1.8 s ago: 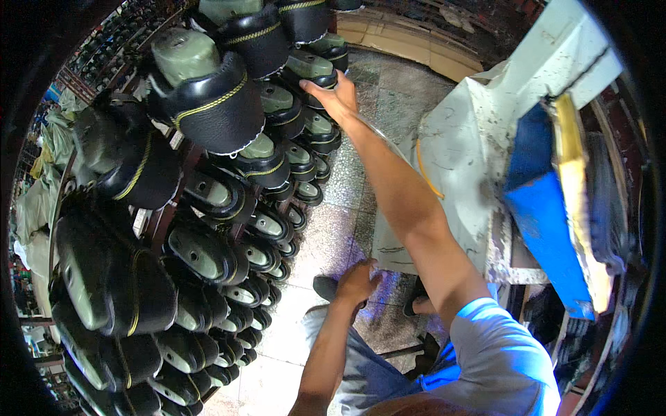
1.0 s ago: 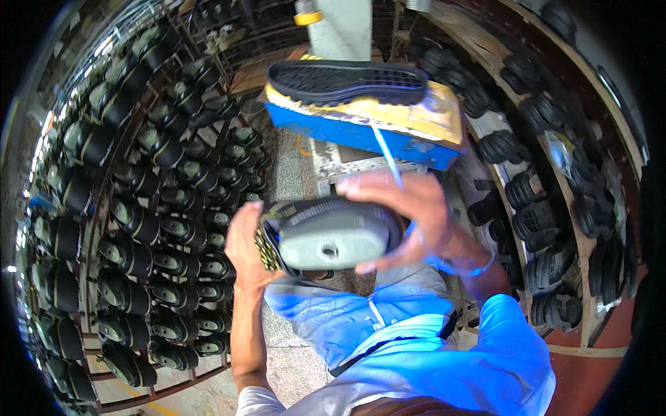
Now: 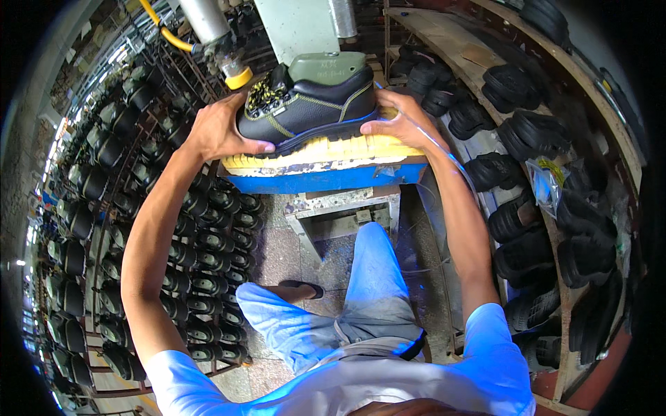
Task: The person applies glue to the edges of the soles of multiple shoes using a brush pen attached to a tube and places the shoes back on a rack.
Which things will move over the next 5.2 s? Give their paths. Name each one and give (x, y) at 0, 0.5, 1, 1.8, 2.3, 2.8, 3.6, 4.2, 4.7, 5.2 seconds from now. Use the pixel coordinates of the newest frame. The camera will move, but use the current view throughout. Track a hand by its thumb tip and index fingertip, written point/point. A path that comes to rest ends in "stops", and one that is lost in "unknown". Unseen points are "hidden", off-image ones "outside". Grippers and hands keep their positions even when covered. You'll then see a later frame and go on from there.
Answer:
black leather shoe on green last: (309, 101) (299, 104) (309, 108) (306, 107) (305, 106) (306, 106) (301, 111) (310, 157) (311, 156) (292, 125)
brush pen with clear tube: (418, 130) (422, 118) (430, 131) (430, 134) (430, 130) (429, 131) (455, 131) (424, 207) (376, 227) (373, 172)
blue and yellow turntable: (325, 164) (325, 164) (325, 164) (325, 164) (325, 164) (325, 164) (323, 168) (310, 193) (312, 193) (320, 167)
black rubber sole: (317, 135) (306, 137) (311, 142) (308, 139) (309, 139) (310, 137) (307, 138) (308, 193) (310, 194) (300, 144)
left hand: (266, 149)/(247, 100) (235, 141)/(237, 102) (269, 106)/(248, 116) (247, 131)/(241, 101) (242, 139)/(239, 106) (244, 136)/(236, 102) (242, 139)/(231, 108) (349, 242)/(351, 228) (354, 239)/(354, 231) (256, 187)/(233, 185)
right hand: (363, 131)/(364, 97) (366, 128)/(367, 97) (366, 134)/(368, 98) (366, 110)/(365, 92) (364, 113)/(362, 97) (363, 115)/(364, 97) (424, 109)/(421, 90) (418, 206)/(394, 189) (351, 214)/(336, 201) (339, 153)/(324, 146)

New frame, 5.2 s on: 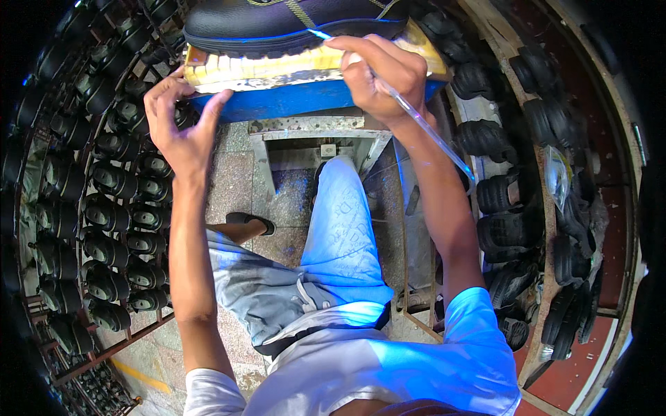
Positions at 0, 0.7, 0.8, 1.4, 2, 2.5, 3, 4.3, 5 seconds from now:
black leather shoe on green last: (291, 17) (334, 21) (321, 22) (338, 25) (333, 24) (331, 22) outside (175, 196) (188, 96)
brush pen with clear tube: (393, 94) (400, 141) (387, 136) (405, 115) (502, 143) (543, 166) (369, 122) (454, 94) (468, 102)
blue and yellow turntable: (307, 79) (326, 101) (304, 95) (328, 77) (302, 84) (303, 82) (305, 97) (313, 80) (313, 80)
black rubber sole: (291, 45) (324, 59) (309, 57) (333, 30) (321, 57) (318, 54) (329, 59) (316, 13) (344, 28)
left hand: (222, 92)/(191, 85) (274, 139)/(275, 123) (223, 122)/(228, 101) (185, 64)/(197, 50) (201, 27)/(211, 23) (205, 28)/(212, 17) (261, 69)/(244, 22) (164, 195)/(166, 162) (190, 114)/(202, 88)
right hand: (353, 60)/(336, 46) (379, 97)/(357, 74) (360, 92)/(337, 69) (387, 62)/(373, 43) (479, 107)/(472, 93) (523, 130)/(511, 109) (336, 91)/(377, 46) (376, 47)/(393, 25) (402, 58)/(429, 38)

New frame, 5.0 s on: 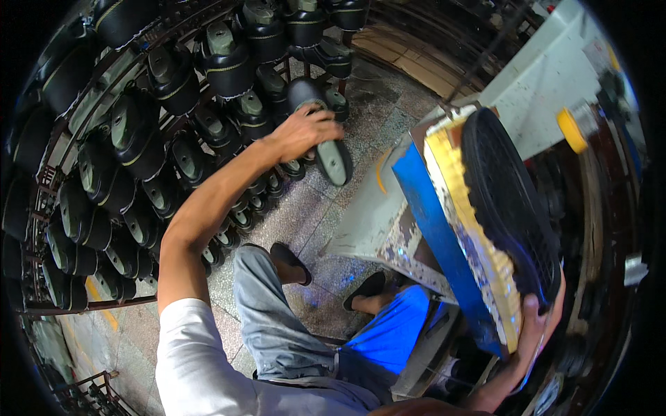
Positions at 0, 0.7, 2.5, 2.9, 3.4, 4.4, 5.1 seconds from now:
black leather shoe on green last: hidden (241, 103) (518, 176) (527, 188) (522, 183) (530, 189) (525, 190)
brush pen with clear tube: (539, 345) (544, 333) (525, 315) (543, 295) (552, 283) (546, 301) (544, 305)
black rubber sole: (512, 208) (510, 215) (511, 235) (493, 219) (480, 204) (491, 217) (495, 221)
left hand: (311, 150)/(341, 134) (268, 97)/(246, 82) (443, 178)/(486, 89) (457, 204)/(500, 100) (447, 159)/(481, 107) (481, 198)/(492, 113) (454, 149)/(474, 95)
right hand: (533, 294)/(555, 263) (531, 299)/(558, 265) (520, 272)/(546, 233) (524, 256)/(544, 217) (527, 254)/(546, 216) (529, 264)/(545, 225) (545, 259)/(548, 224)

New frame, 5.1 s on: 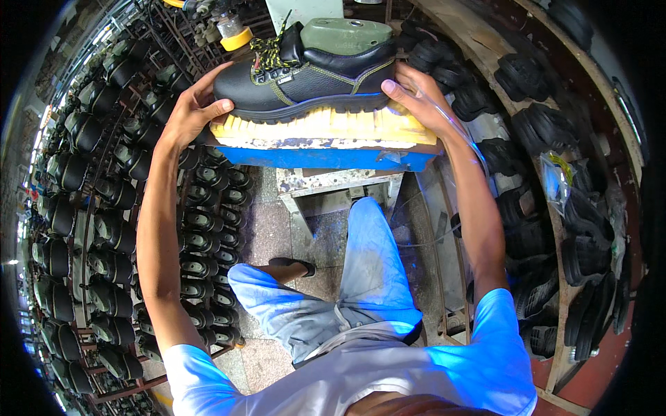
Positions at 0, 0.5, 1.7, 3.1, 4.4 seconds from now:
black leather shoe on green last: (307, 71) (317, 68) (307, 68) (302, 80) (319, 141)
brush pen with clear tube: (445, 116) (444, 113) (452, 110) (474, 121) (414, 213)
blue and yellow turntable: (325, 140) (325, 140) (325, 140) (322, 140) (319, 170)
black rubber sole: (310, 106) (320, 108) (313, 106) (308, 106) (321, 164)
left hand: (233, 102)/(232, 67) (293, 91)/(260, 64) (233, 101)/(231, 66) (232, 104)/(226, 75) (375, 228)/(364, 215)
right hand: (380, 86)/(379, 67) (386, 85)/(384, 68) (388, 84)/(403, 65) (449, 94)/(442, 71) (388, 191)/(357, 176)

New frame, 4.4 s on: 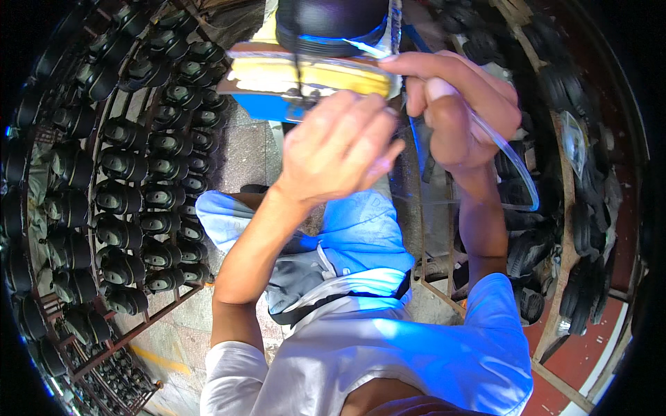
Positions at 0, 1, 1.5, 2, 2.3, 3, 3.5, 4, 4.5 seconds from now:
black leather shoe on green last: (333, 21) outside outside outside outside outside outside outside (130, 136)
brush pen with clear tube: (468, 112) (453, 95) (395, 68) (468, 91) (521, 113) (546, 125) (399, 69) (435, 48) (466, 54)
blue and yellow turntable: (312, 78) (360, 59) (337, 40) (343, 44) (325, 57) (318, 46) (336, 54) (334, 40) (323, 37)
black rubber sole: (331, 49) (353, 14) outside (359, 2) (333, 25) (318, 17) (311, 10) outside outside
left hand: (389, 139)/(382, 115) (312, 53)/(306, 29) (202, 41)/(212, 25) (191, 25)/(205, 13) (199, 5)/(210, 2) (194, 17)/(201, 7) outside unknown
right hand: (438, 76)/(392, 55) (431, 53)/(407, 34) (360, 20)/(338, 5) (443, 42)/(438, 25) (503, 72)/(488, 49) (527, 83)/(498, 47) (354, 32)/(402, 1) (369, 11)/outside (391, 11)/outside

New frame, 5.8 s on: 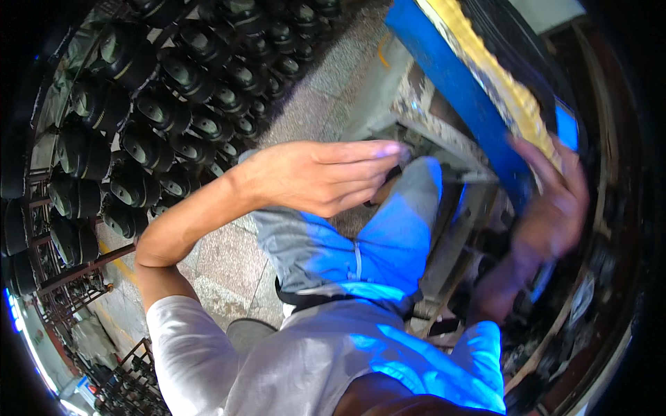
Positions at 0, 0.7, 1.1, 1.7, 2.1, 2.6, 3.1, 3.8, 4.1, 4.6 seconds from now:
black leather shoe on green last: hidden hidden (187, 70) (380, 203) (550, 141) (536, 53) (538, 52) (531, 42) (535, 50) (532, 46)
brush pen with clear tube: (562, 172) (432, 183) (356, 145) (443, 264) (588, 256) (568, 174) (574, 177) (579, 172) (579, 180) (576, 179)
black rubber sole: (515, 52) (515, 52) (515, 52) (515, 52) (515, 52) (511, 75) (509, 79) (499, 69) (503, 75) (496, 67)
left hand: (348, 171)/(368, 162) (336, 180)/(349, 170) (211, 72)/(173, 81) (320, 230)/(320, 168) (456, 145)/(480, 40) (491, 40)/outside (493, 53)/outside outside (521, 8)/outside outside
right hand: (569, 210)/(552, 150) (373, 143)/(383, 151) (307, 128)/(305, 107) (401, 254)/(417, 192) (556, 240)/(605, 192) (552, 128)/(565, 100) (552, 131)/(562, 96) (555, 124)/(561, 96) (557, 127)/(563, 97) (565, 126)/(567, 99)

